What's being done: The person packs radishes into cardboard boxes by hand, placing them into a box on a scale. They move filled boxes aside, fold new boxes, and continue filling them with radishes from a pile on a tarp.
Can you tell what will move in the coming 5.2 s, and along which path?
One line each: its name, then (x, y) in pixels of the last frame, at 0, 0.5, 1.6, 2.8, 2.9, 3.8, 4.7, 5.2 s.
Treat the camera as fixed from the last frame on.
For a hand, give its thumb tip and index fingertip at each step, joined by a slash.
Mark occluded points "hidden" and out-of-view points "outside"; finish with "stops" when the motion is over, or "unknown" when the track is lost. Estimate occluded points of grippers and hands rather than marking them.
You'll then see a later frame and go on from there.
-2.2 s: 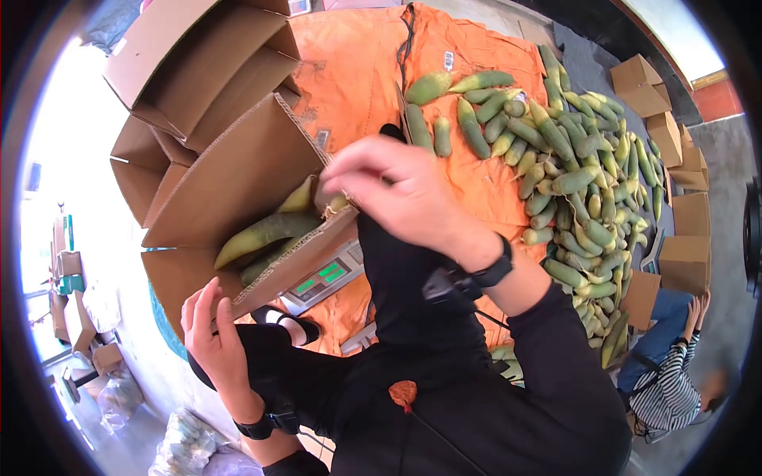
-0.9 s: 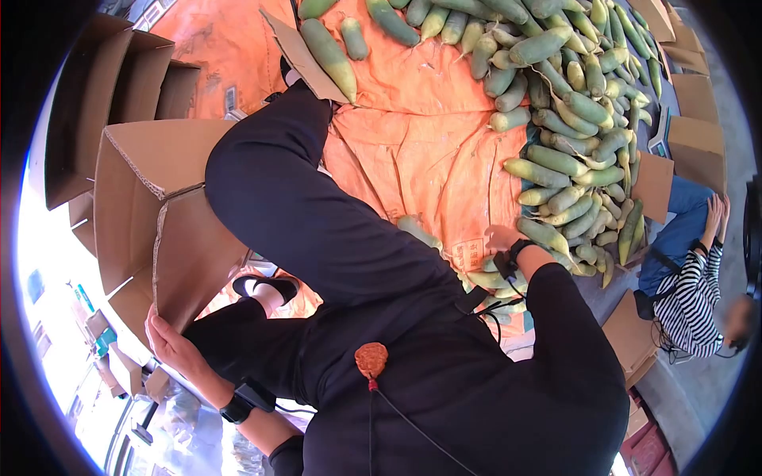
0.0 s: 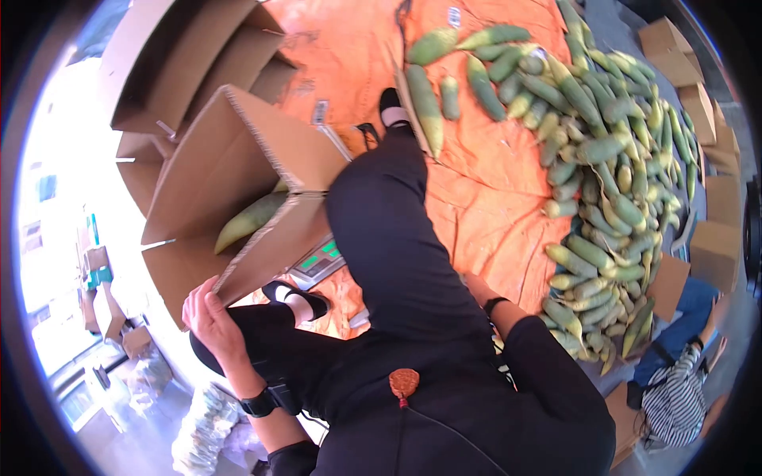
open cardboard box: (244, 202) (198, 220) (149, 255) (197, 222) (199, 221) (218, 214) (234, 218) (235, 206)
pale green radish: (480, 244) (525, 164) (168, 219) (218, 208) (218, 208) (286, 172) (281, 176) (281, 176)
left hand: (209, 291)/(214, 281) (208, 293)/(208, 283) (130, 296)/(148, 292) (182, 296)/(174, 279) (176, 291)/(169, 272) (269, 190)/(269, 193) (245, 245)/(238, 228) (240, 244)/(231, 224)
right hand: (459, 295)/(466, 283) (513, 180)/(531, 158) (184, 195)/(191, 181) (239, 141)/(237, 132) unknown

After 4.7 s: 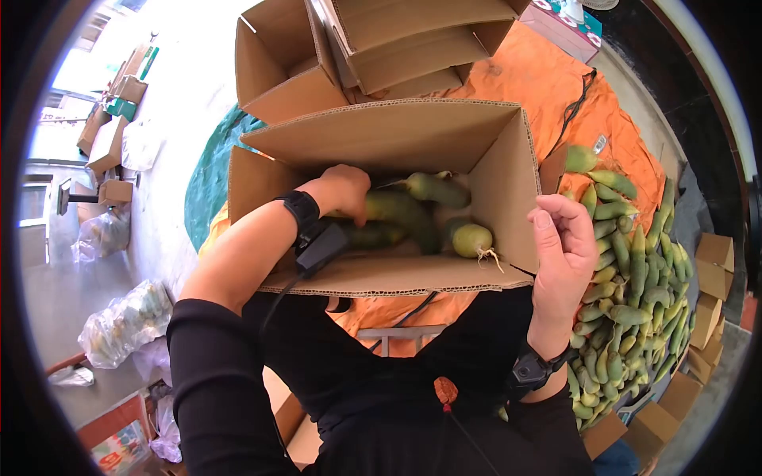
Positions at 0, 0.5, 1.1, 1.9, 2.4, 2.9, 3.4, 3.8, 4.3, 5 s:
green radish with yellow tip: hidden hidden hidden hidden hidden hidden hidden (558, 347) (581, 220) (372, 220)
left hand: (357, 225)/(353, 200) (355, 223)/(352, 193) (359, 224)/(379, 166) (358, 358)/(363, 338) (405, 365)/(416, 351) (423, 360)/(438, 348) (410, 351)/(422, 340) (371, 338)/(382, 327) (375, 320)/(397, 270) (352, 265)/(364, 222)
right hand: (537, 216)/(540, 203) (542, 218)/(546, 207) (558, 227)/(560, 222) (516, 396)/(516, 395) (476, 413)/(479, 405) (473, 410)/(474, 406) (500, 402)/(502, 396) (563, 365)/(578, 355) (659, 314)/(674, 270) (560, 298)/(559, 290)

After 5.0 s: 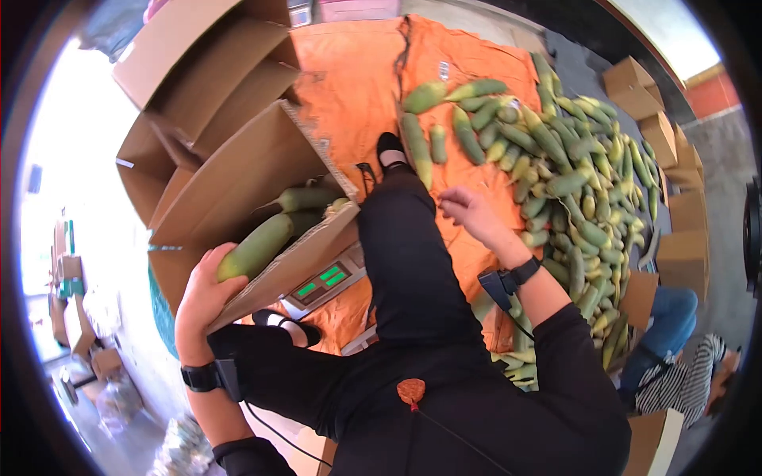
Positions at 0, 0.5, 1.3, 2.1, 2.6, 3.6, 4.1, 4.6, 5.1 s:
green radish with yellow tip: (256, 248) (262, 253) (271, 261) stops
thick green radish with curled root: (483, 305) (483, 305) (470, 273) (478, 251) (470, 76) (250, 219) (276, 214) stops
long green radish: hidden (502, 264) (502, 264) (502, 264) (502, 264) (502, 264) (502, 264) (502, 258) (486, 251)
left hand: (240, 281)/(233, 248) (225, 270)/(223, 249) (227, 275)/(228, 260) (225, 283)/(216, 269) (212, 288)/(185, 256) (227, 268)/(211, 225) (214, 265)/(204, 228) (225, 275)/(221, 257) (223, 271)/(223, 257)
right hand: (444, 207)/(440, 202) (492, 289)/(493, 288) (461, 273)/(484, 265) (478, 259)/(494, 235) (544, 103)/(571, 67) (412, 157)/(408, 142) (495, 265)/(497, 262) (488, 286)/(505, 280) (466, 261)/(486, 263)

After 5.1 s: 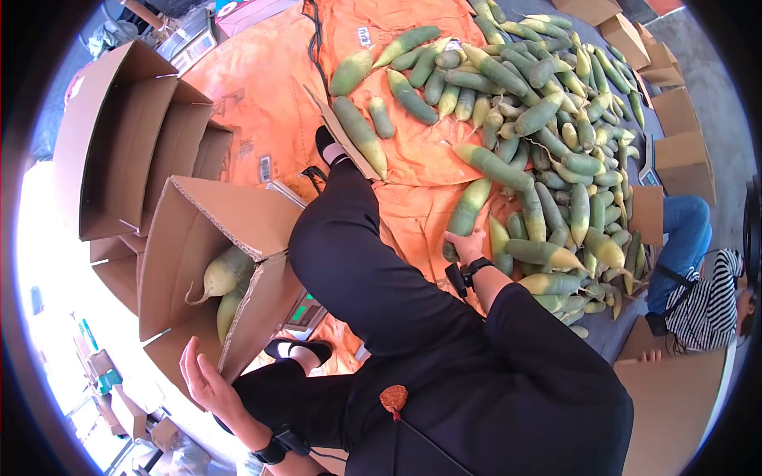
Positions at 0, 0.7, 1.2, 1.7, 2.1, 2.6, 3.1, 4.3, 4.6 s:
long green radish: (467, 217) (460, 218) (304, 136) (230, 339) (220, 297) (248, 296) stops
left hand: (197, 355)/(193, 341) (197, 362)/(184, 350) (190, 376)/(152, 360) (198, 383)/(153, 367) (210, 368)/(173, 333) (187, 362)/(172, 340) (200, 383)/(186, 368) (203, 428)/(183, 427) (258, 465)/(249, 475)
right hand: (447, 235)/(470, 229) (468, 219)/(456, 232) (331, 213)/(311, 151) (164, 362)/(169, 337) (278, 178)/(270, 173) (402, 183)/(397, 177) (418, 214)/(414, 211) (213, 297)/(197, 285) (213, 295)/(205, 286)

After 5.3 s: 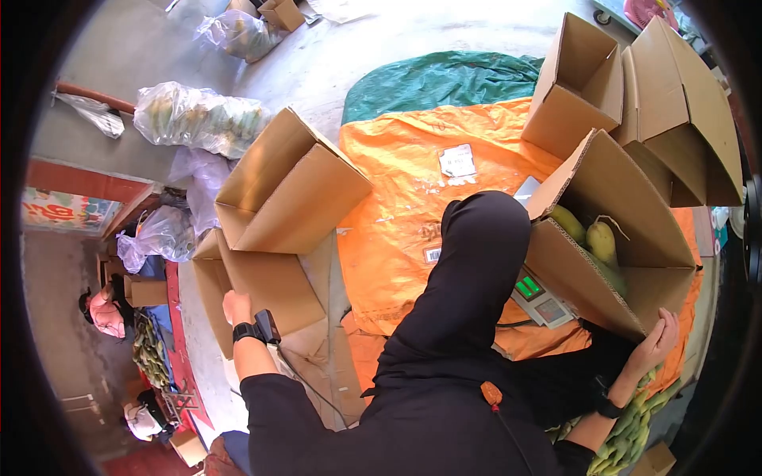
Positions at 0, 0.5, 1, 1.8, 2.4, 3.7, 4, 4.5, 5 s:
open cardboard box: (607, 238) (608, 239) (609, 238) (615, 240) (615, 242) (605, 247) (609, 245) (620, 247) (610, 237)
empty cardboard box: (260, 292) (301, 292) (311, 264) (340, 212) (337, 219) (522, 53) (515, 55) stops
empty cardboard box: (289, 184) (289, 184) (289, 184) (268, 160) (266, 172) (448, 21) (439, 32) stops
left hand: (243, 294)/(235, 295) (259, 245)/(262, 246) (286, 231)/(281, 225) (266, 217)/(246, 187) (275, 239)/(275, 229) (480, 44)/(474, 27) (533, 85)/(524, 79) (572, 201)/(552, 185) (560, 176)/(540, 168)
right hand: (664, 323)/(663, 312) (664, 322)/(663, 313) (665, 323)/(663, 313) (666, 323)/(664, 316) (667, 324)/(664, 317) (669, 318)/(666, 311) (668, 320)/(668, 313) (674, 326)/(687, 318) (670, 304)/(671, 309)

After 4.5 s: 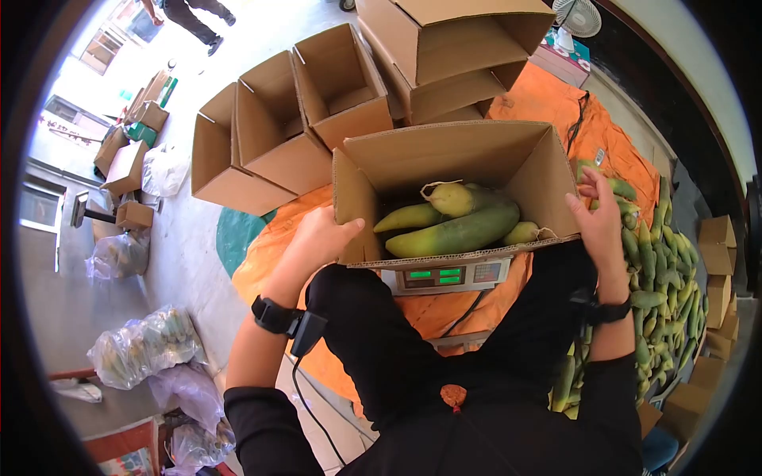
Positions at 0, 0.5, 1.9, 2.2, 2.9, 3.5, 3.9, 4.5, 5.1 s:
open cardboard box: (455, 196) (448, 193) (289, 451) (313, 445) (269, 441) stops
empty cardboard box: (226, 161) (226, 161) (226, 161) (226, 161) (226, 161) (226, 161) (226, 161) (233, 216) (227, 243)
left hand: (362, 224)/(346, 223) (341, 213)/(330, 219) outside outside (244, 440)/(230, 438) (223, 211)/(209, 200) (236, 173)/(221, 162) (254, 221)/(238, 215) (236, 277)/(231, 274)
right hand: (573, 197)/(582, 173) (556, 179)/(565, 178) (313, 420)/(318, 413) (251, 369)/(261, 366) (440, 204)/(442, 206) (455, 224)/(454, 215) stops

